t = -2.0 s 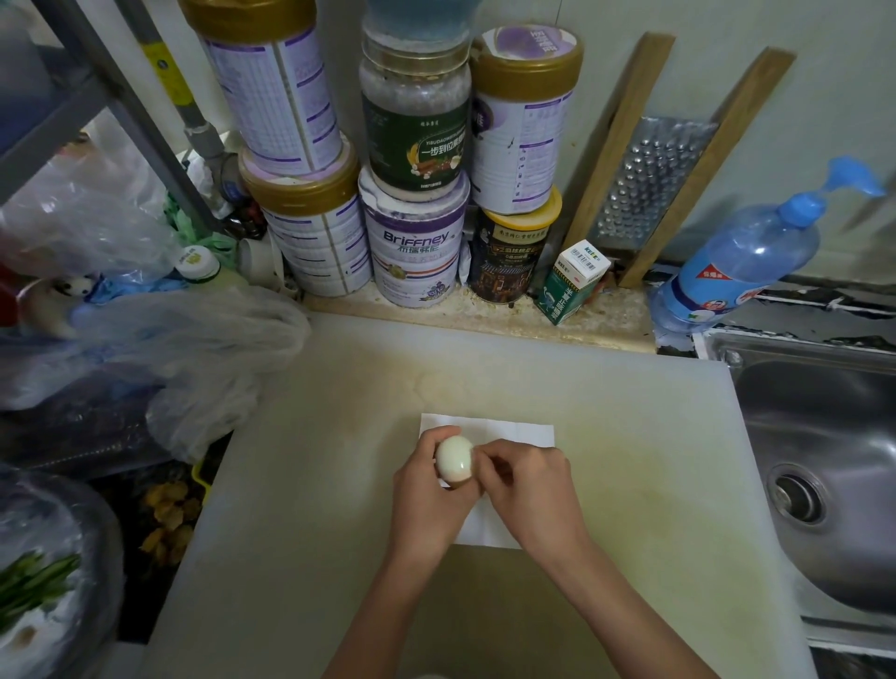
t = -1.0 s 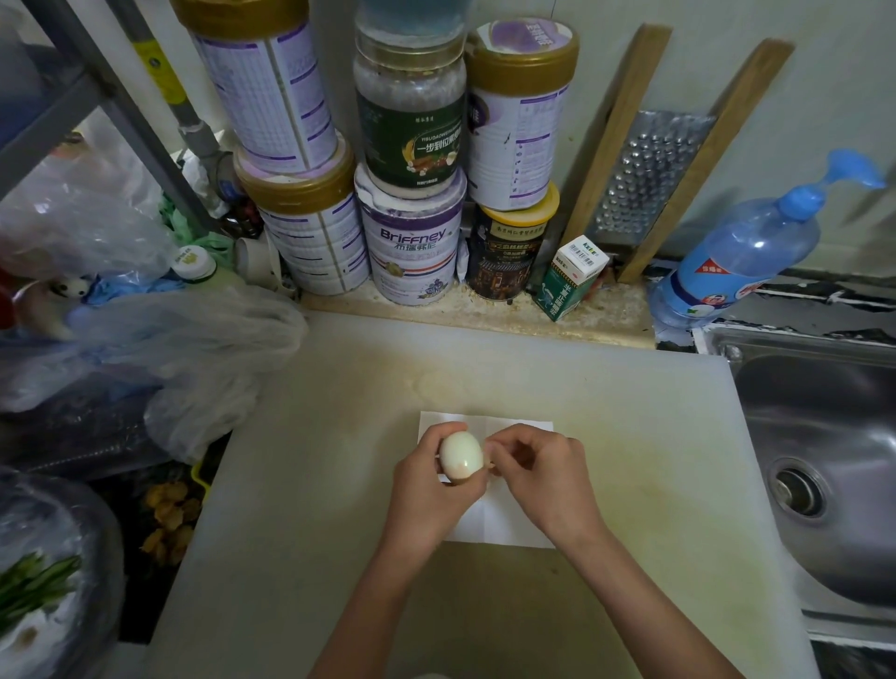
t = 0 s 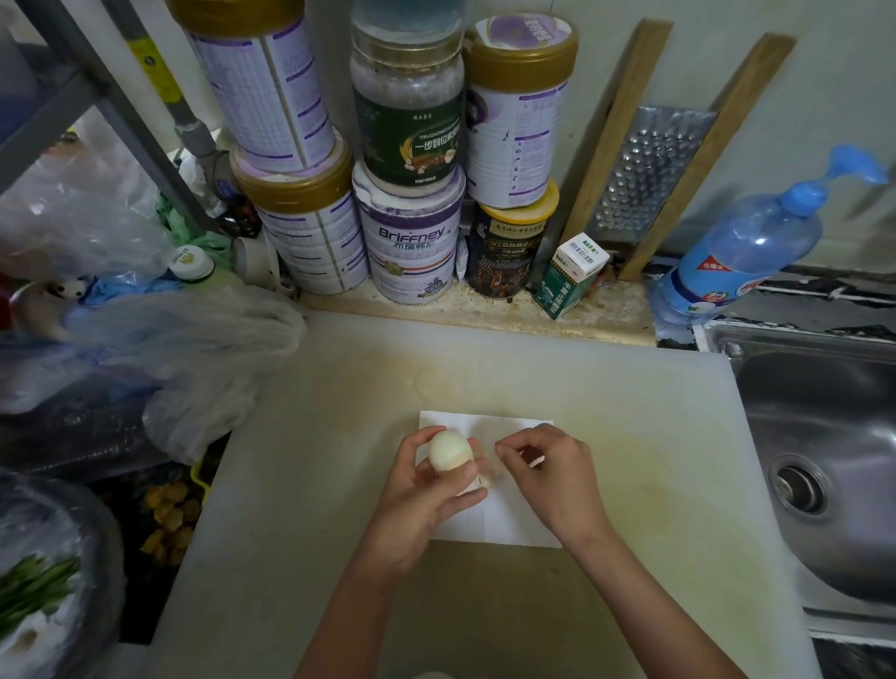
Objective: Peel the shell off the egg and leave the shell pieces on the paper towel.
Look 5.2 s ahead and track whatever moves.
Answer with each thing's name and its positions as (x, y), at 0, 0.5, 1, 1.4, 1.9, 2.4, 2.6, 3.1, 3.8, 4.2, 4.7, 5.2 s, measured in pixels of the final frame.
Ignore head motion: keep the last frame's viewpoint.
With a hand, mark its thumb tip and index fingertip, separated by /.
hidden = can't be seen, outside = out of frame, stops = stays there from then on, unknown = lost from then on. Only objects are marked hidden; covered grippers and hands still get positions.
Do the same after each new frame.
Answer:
boiled egg: (449, 452) (452, 455) (458, 446) (459, 444) (461, 449) (451, 458) (450, 458) (452, 457) (445, 461) (452, 462) (459, 459) (463, 467)
left hand: (477, 472)/(453, 434) (475, 483)/(454, 430) (475, 477)/(453, 422) (491, 464)/(453, 402) (488, 460)/(476, 418) (486, 473)/(458, 428) (481, 481)/(456, 431) (480, 477)/(460, 425) (476, 482)/(446, 443) (494, 480)/(455, 449) (499, 477)/(468, 441) (486, 488)/(478, 445)
right hand: (501, 450)/(494, 454) (487, 454)/(493, 447) (468, 453)/(471, 443) (469, 454)/(475, 446) (484, 444)/(477, 448) (496, 453)/(486, 458) (491, 449)/(479, 449) (475, 460)/(468, 464) (503, 473)/(482, 464) (467, 461)/(464, 456) (495, 438)/(486, 450) (508, 426)/(501, 440)

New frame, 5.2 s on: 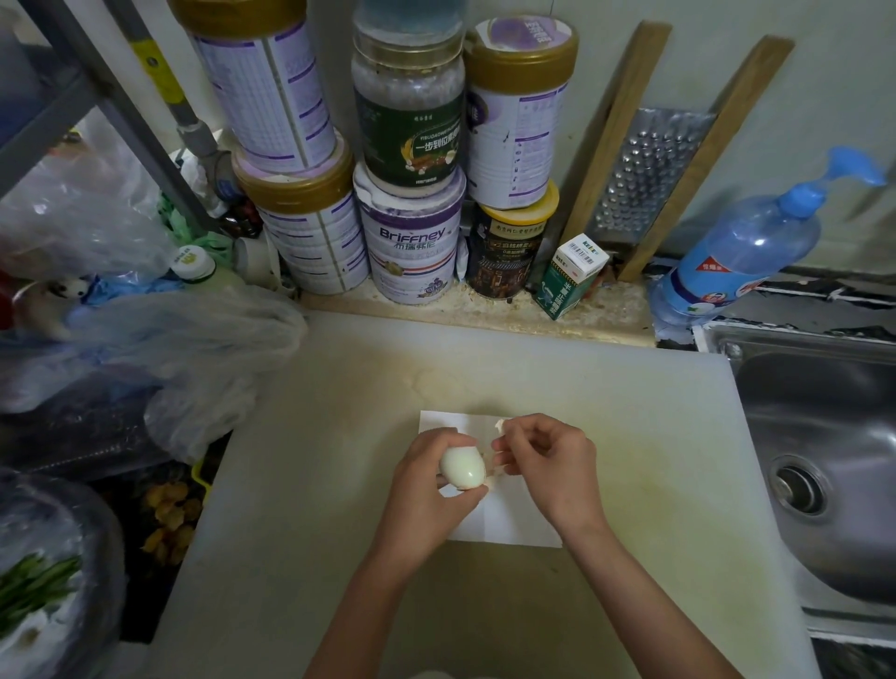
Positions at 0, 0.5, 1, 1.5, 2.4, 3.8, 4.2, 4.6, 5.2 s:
left hand: (486, 487)/(478, 445) (472, 463)/(459, 432) (460, 440)/(471, 432) (459, 431)/(477, 436) (445, 431)/(477, 463) (472, 440)/(473, 456) (485, 465)/(477, 440) (477, 473)/(447, 435) (486, 475)/(460, 438)
right hand: (508, 426)/(501, 440) (502, 440)/(481, 429) (465, 453)/(460, 434) (476, 440)/(473, 439) (465, 459)/(470, 441) (489, 446)/(485, 443) (507, 438)/(500, 441) (496, 453)/(482, 445) (473, 452)/(471, 451)

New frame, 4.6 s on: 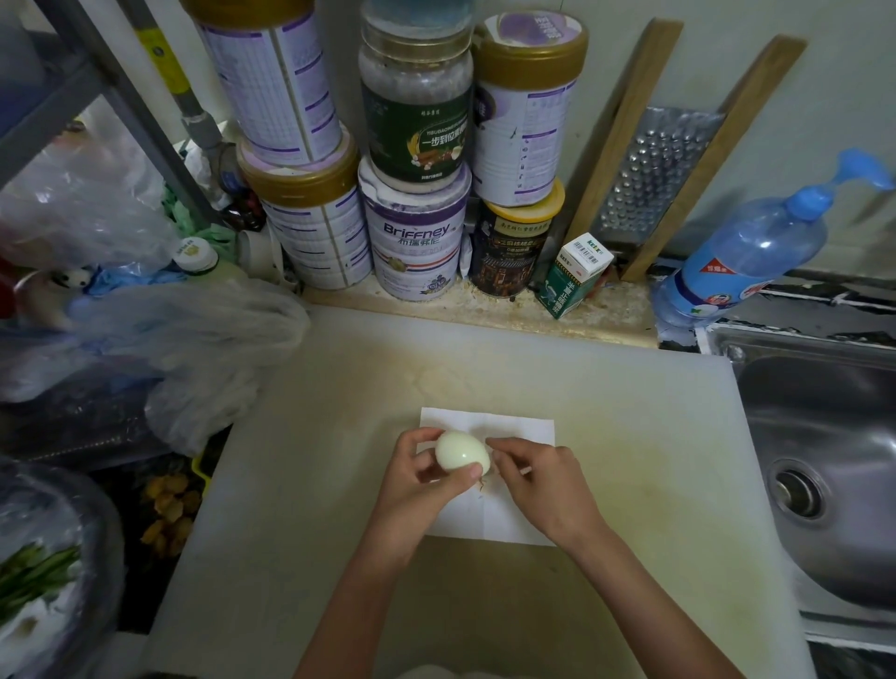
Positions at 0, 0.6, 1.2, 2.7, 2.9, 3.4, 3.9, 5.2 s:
boiled egg: (462, 454) (463, 453) (451, 447) (468, 446) (464, 447) (470, 441) (451, 433) (478, 434)
left hand: (478, 471)/(448, 432) (487, 473)/(461, 436) (455, 455)/(455, 429) (442, 423)/(494, 438) (439, 421)/(495, 441) (453, 418)/(511, 446) (440, 418)/(487, 446) (487, 458)/(477, 410)
right hand: (497, 452)/(483, 443) (474, 449)/(472, 449) (494, 453)/(506, 465) (508, 422)/(502, 424) (488, 441)/(481, 419) (499, 421)/(497, 424) (511, 457)/(502, 428) (479, 443)/(482, 413)

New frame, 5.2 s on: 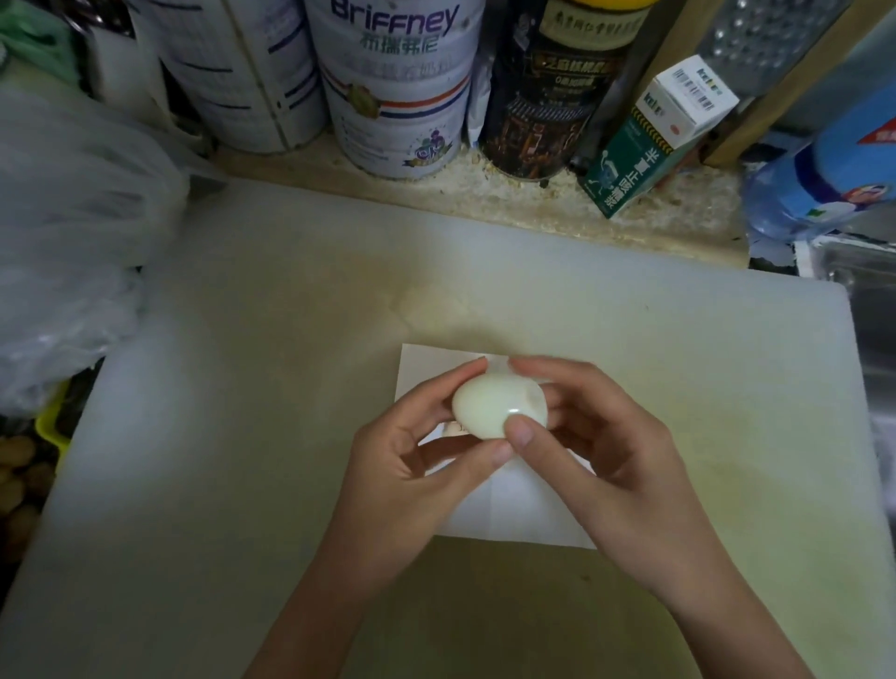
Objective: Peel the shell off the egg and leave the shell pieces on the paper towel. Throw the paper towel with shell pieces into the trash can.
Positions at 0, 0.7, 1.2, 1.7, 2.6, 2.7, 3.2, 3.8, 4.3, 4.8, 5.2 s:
boiled egg: (498, 406) (507, 415) (491, 406) (502, 416) (483, 427) (490, 428) (495, 422) (564, 358) (535, 302) stops
left hand: (513, 449)/(497, 361) (518, 451)/(507, 364) (488, 431)/(475, 352) (487, 438)/(492, 366) (475, 419)/(478, 403) (463, 407)/(475, 409) (456, 402)/(458, 416) (428, 378)/(443, 341) (420, 381)/(438, 351) (418, 377)/(422, 350) (413, 385)/(420, 349)
right hand: (501, 424)/(507, 367) (544, 368)/(544, 382) (529, 406)/(524, 394) (529, 433)/(526, 388) (495, 457)/(505, 400) (499, 452)/(517, 411) (500, 436)/(506, 386) (546, 363)/(575, 315) (520, 314)/(545, 276) (589, 369)/(584, 338) (581, 411)/(567, 370)

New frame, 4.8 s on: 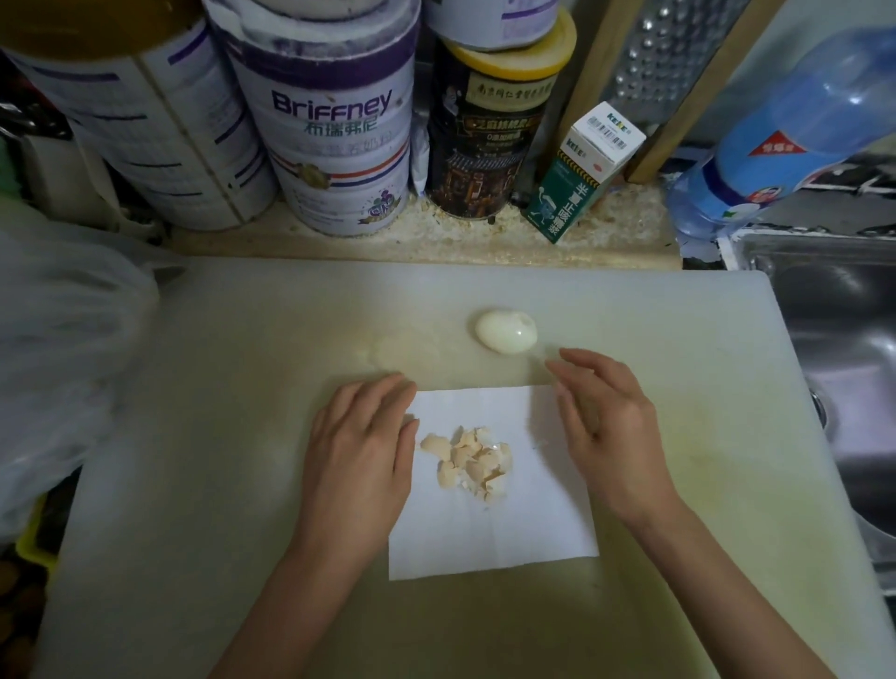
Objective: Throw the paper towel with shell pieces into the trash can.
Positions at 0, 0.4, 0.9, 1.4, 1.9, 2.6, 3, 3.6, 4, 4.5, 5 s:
white paper towel: (490, 479) (490, 479) (491, 483) (471, 485) (449, 483) (480, 480) (481, 481) (475, 503) (477, 493) (477, 462) (472, 470)
left hand: (405, 426)/(405, 397) (401, 432)/(403, 396) (421, 429)/(403, 391) (406, 459)/(410, 436) (402, 453)/(408, 441) (459, 460)/(481, 434) (472, 497)/(482, 477) (426, 487)/(454, 458) (417, 498)/(454, 461) (463, 455)/(458, 451) (449, 453)/(461, 447)
right hand: (562, 389)/(552, 361) (561, 429)/(542, 393) (567, 414)/(564, 408) (516, 466)/(520, 448) (464, 475)/(449, 475) (508, 428)/(513, 414) (471, 418)/(469, 401) (472, 552)/(491, 461) (498, 509)/(487, 479) (473, 455)/(501, 429) (491, 468)/(493, 460)

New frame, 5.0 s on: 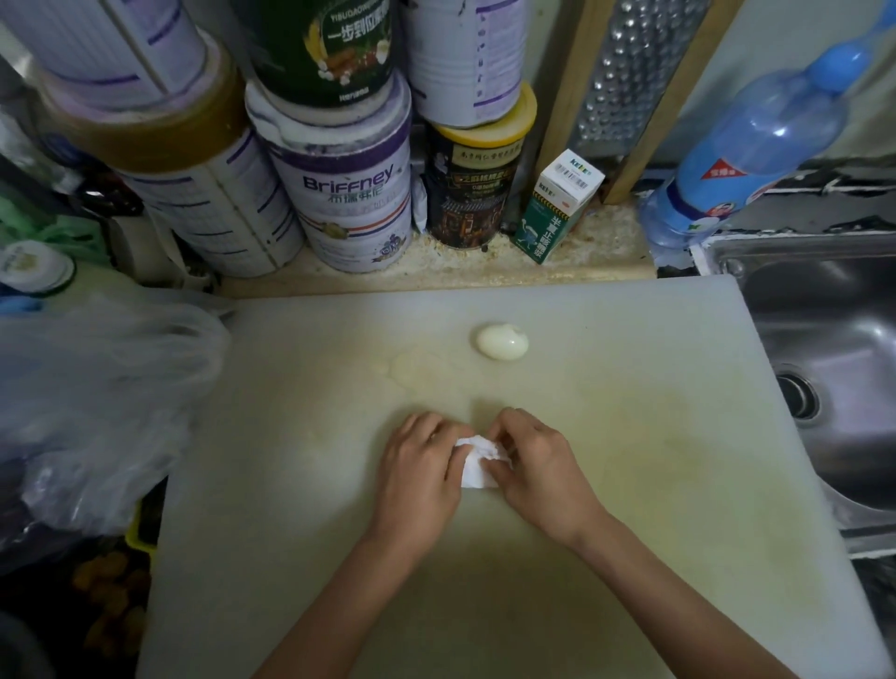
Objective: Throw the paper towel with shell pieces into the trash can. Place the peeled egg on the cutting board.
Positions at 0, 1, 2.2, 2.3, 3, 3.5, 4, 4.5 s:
boiled egg: (501, 342) (501, 342) (501, 342) (501, 342) (501, 342) (501, 342) (495, 343) (606, 386)
white paper towel: (480, 462) (344, 562) outside outside outside outside hidden hidden
left hand: (458, 447)/(468, 442) (318, 606)/(318, 593) outside outside outside/(130, 639) (416, 510)/(409, 477) (457, 484)/(443, 450) (623, 425)/(548, 357)
right hand: (494, 458)/(495, 451) (370, 631)/(302, 613) outside outside (296, 600)/(261, 560) (536, 451)/(514, 407) (496, 362)/(474, 323) (617, 358)/(563, 357)

